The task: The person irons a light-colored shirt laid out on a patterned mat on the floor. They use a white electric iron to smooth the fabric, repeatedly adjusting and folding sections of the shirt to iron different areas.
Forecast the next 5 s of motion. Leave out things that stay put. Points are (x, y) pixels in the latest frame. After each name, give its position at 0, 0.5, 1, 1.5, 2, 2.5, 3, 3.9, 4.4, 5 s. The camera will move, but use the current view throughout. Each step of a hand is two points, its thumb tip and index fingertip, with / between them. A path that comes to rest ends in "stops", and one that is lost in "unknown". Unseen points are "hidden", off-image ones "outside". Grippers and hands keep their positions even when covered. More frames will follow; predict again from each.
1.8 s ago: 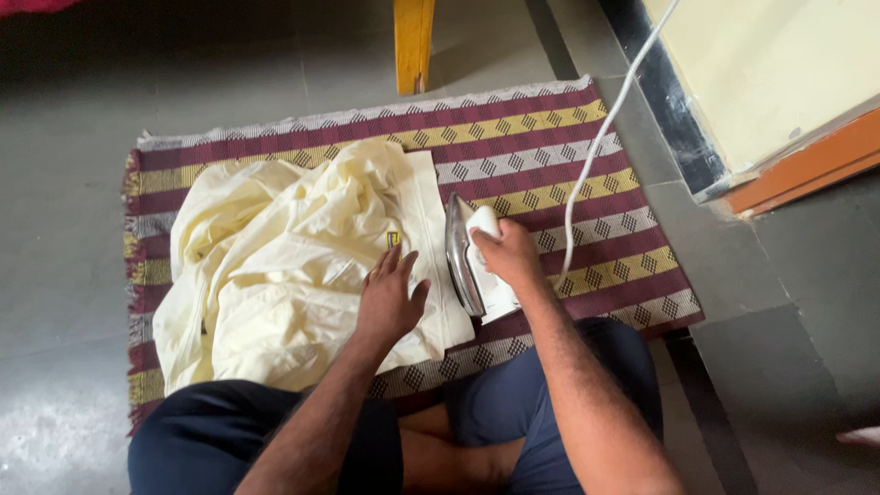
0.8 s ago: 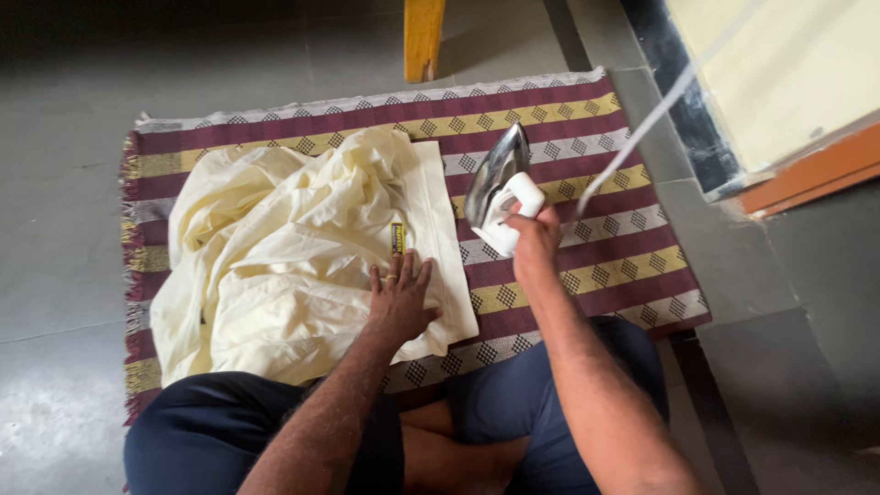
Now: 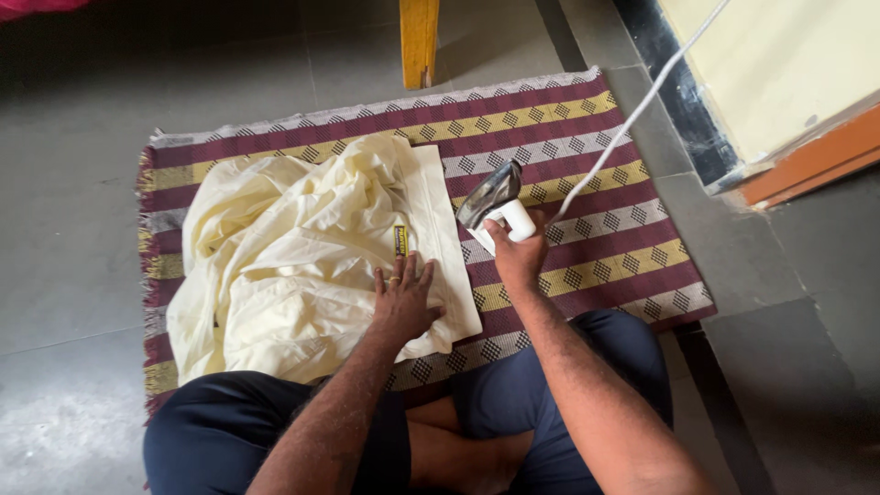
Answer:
white electric iron: (498, 209) (500, 215) (492, 202) (458, 288) (426, 218) (414, 158) (428, 212) (448, 311) (445, 276) (433, 210)
left hand: (443, 312)/(429, 260) (437, 310)/(422, 256) (447, 324)/(436, 265) (401, 253)/(391, 234) (443, 270)/(432, 272) (461, 286)/(439, 250) (469, 328)/(449, 287) (403, 264)/(400, 269) (399, 251)/(397, 252) (433, 260)/(427, 258)
right hand: (488, 222)/(513, 215) (490, 225)/(511, 223) (489, 210)/(494, 207) (443, 253)/(448, 265) (413, 181)/(420, 205) (395, 113)/(404, 135) (408, 169)/(416, 188) (434, 273)/(445, 295) (429, 235)/(442, 255) (417, 168)/(428, 196)

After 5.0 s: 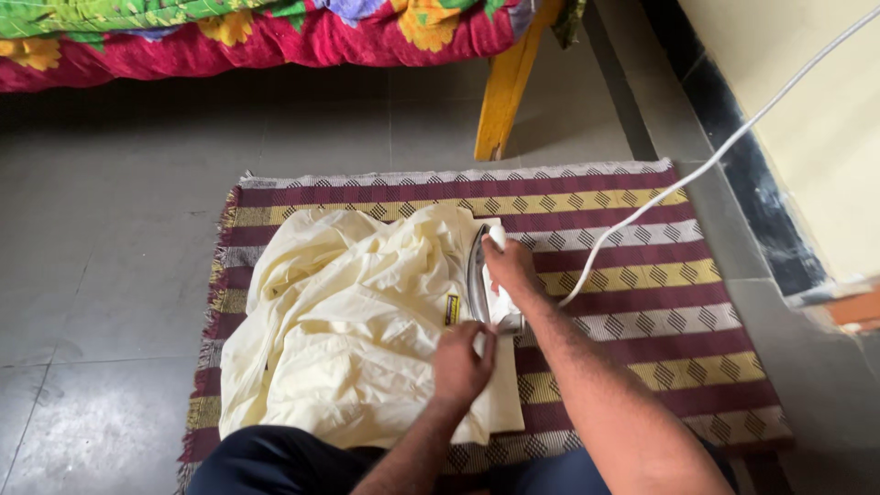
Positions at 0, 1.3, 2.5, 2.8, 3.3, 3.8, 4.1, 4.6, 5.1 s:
white electric iron: (495, 279) (505, 361) (487, 258) (505, 361) (508, 381) (501, 338) (490, 291) (473, 237) (493, 329)
left hand: (493, 332)/(486, 328) (440, 321)/(428, 302) (481, 332)/(460, 303) (441, 319)/(428, 296) (441, 319)/(430, 296) (453, 322)/(441, 300) (485, 332)/(468, 306) (496, 356)/(474, 323) (433, 330)/(429, 312)
right hand: (484, 238)/(491, 265) (492, 317)/(500, 342) (472, 216)/(478, 240) (491, 321)/(493, 341) (494, 343)/(502, 361) (486, 297)/(491, 312) (472, 251)/(479, 273) (456, 196)/(464, 218) (476, 288)/(483, 313)

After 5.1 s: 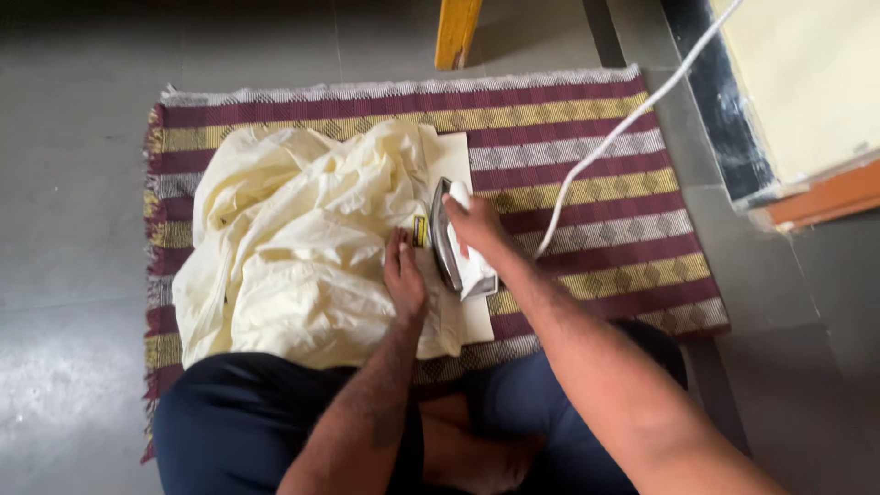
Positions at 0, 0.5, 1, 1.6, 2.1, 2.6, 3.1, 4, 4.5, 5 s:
white electric iron: (462, 239) (470, 313) (468, 310) (468, 255) (454, 165) (455, 192) (476, 289) (488, 268) (590, 221) (589, 215)
left hand: (401, 243)/(397, 226) (400, 242)/(398, 225) (399, 243)/(398, 226) (414, 243)/(407, 221) (485, 283)/(468, 245) (423, 257)/(405, 234) (402, 239)/(394, 217) (437, 250)/(429, 233) (486, 338)/(476, 312) (438, 279)/(436, 258)
right hand: (443, 198)/(452, 224) (458, 274)/(467, 301) (458, 273)/(466, 299) (457, 212)/(464, 234) (434, 117)/(442, 141) (437, 146)/(446, 173) (461, 244)/(469, 270) (475, 227)/(483, 241) (574, 178)/(593, 169) (470, 223)/(456, 209)

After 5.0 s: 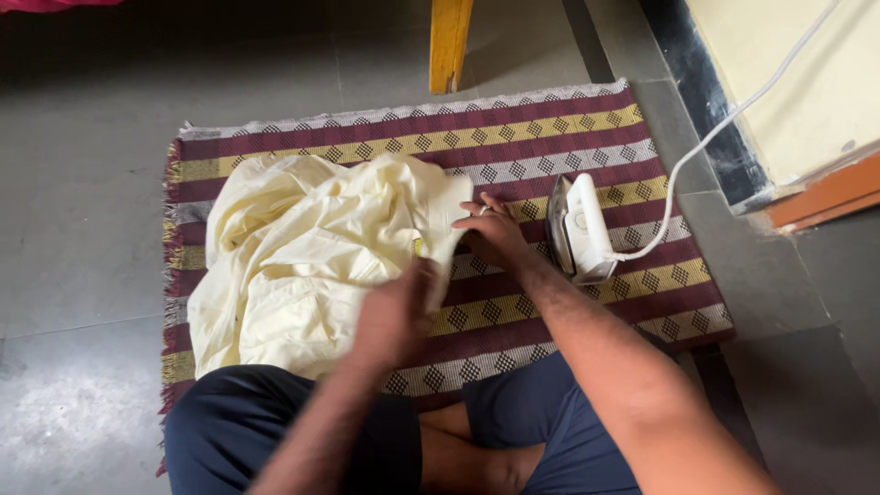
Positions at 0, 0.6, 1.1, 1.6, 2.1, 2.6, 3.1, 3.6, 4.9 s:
white electric iron: (579, 230) (579, 230) (577, 229) (462, 263) (449, 186) (450, 220) (448, 274) (443, 319) (448, 178)
pale yellow shirt: (323, 264) (331, 237) (324, 259) (314, 268) (314, 268) (315, 274) (327, 268) (316, 274) (316, 274)
left hand: (431, 287)/(429, 268) (437, 102)/(424, 78) (489, 333)/(460, 284) (469, 346)/(453, 312) (410, 340)/(398, 337) (438, 301)/(448, 304) (416, 346)/(402, 357) (402, 274)/(396, 278) (476, 304)/(458, 265)
right hand: (467, 238)/(453, 225) (473, 268)/(474, 267) (572, 200)/(589, 196) (447, 229)/(456, 241) (439, 145)/(445, 163) (437, 180)/(440, 195) (436, 232)/(440, 248) (434, 280)/(434, 292) (436, 134)/(444, 154)

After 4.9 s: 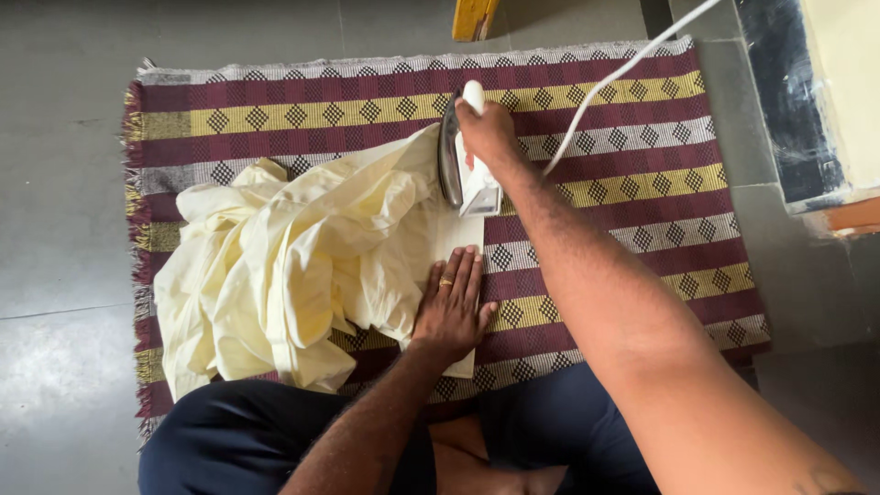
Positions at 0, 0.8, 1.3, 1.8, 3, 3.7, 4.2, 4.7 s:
white electric iron: (469, 154) (467, 244) (460, 318) (462, 319) (470, 264) (472, 150) (473, 200) (465, 305)
left hand: (493, 303)/(475, 257) (427, 219)/(425, 195) (442, 216)/(443, 203) (450, 221)/(448, 209) (442, 222)/(445, 212) (432, 229)/(430, 209) (419, 223)/(418, 206) (422, 222)/(425, 205)
right hand: (458, 101)/(465, 125) (455, 202)/(457, 218) (453, 287)/(450, 290) (457, 289)/(453, 297) (463, 226)/(460, 238) (461, 97)/(467, 119) (463, 153)/(465, 175) (458, 273)/(453, 277)

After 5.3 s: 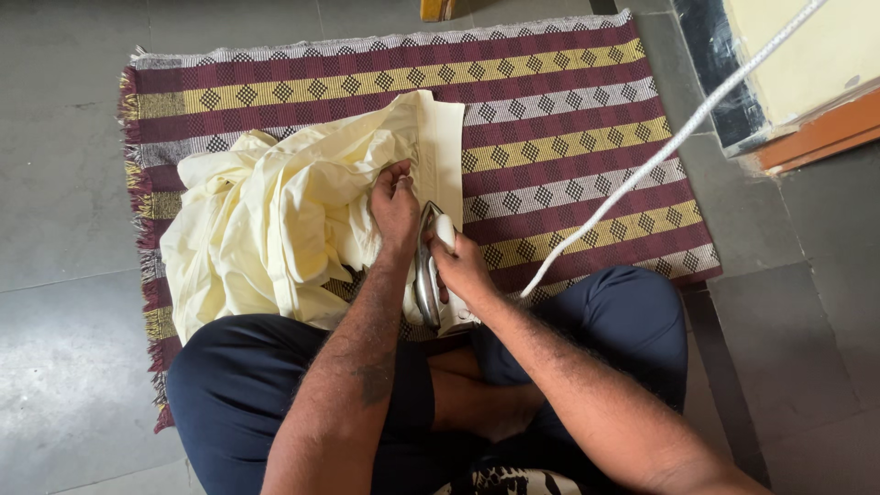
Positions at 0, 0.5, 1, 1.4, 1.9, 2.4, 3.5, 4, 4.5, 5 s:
white electric iron: (443, 268) (442, 267) (443, 222) (445, 176) (446, 127) (445, 97) (442, 247) (444, 235) (442, 147) (446, 99)
left hand: (401, 180)/(405, 166) (400, 180)/(405, 167) (402, 180)/(404, 166) (408, 184)/(412, 171) (464, 218)/(454, 194) (477, 236)/(451, 197) (386, 176)/(389, 171) (387, 172)/(392, 166) (431, 183)/(417, 166) (459, 222)/(435, 192)
right hand: (433, 241)/(426, 241) (433, 237)/(428, 243) (431, 183)/(434, 197) (432, 134)/(438, 154) (434, 78)/(441, 100) (432, 47)/(440, 70) (431, 207)/(432, 226) (431, 199)/(426, 213) (432, 101)/(437, 124) (436, 50)/(442, 71)

